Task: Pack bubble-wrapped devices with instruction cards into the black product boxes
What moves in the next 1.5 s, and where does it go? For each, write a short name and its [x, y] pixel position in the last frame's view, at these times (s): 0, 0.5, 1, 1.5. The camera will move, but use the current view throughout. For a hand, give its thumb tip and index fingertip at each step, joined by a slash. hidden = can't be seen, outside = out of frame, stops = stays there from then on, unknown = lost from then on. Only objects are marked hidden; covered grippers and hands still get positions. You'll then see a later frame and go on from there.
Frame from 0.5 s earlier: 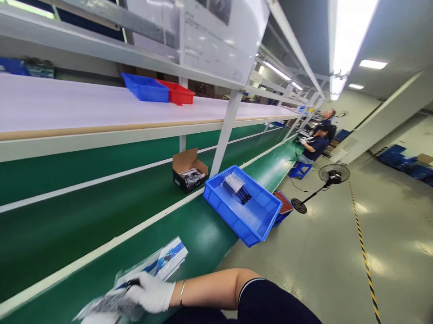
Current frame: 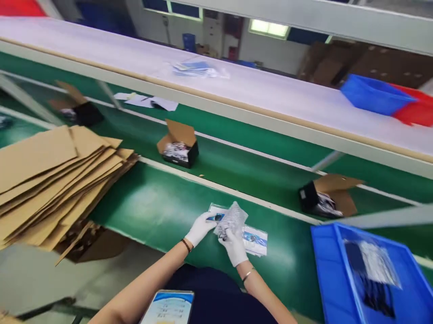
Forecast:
bubble-wrapped device: [231, 221] [218, 207] [217, 186] [200, 157]
blue and white instruction card: [217, 216] [173, 171] [190, 149] hidden
left hand: [212, 224]/[216, 214] [168, 172]/[166, 168] [187, 156]/[187, 155] unknown
right hand: [226, 229]/[227, 222] [218, 211]/[216, 214] [213, 190]/[215, 192] [207, 160]/[207, 157]

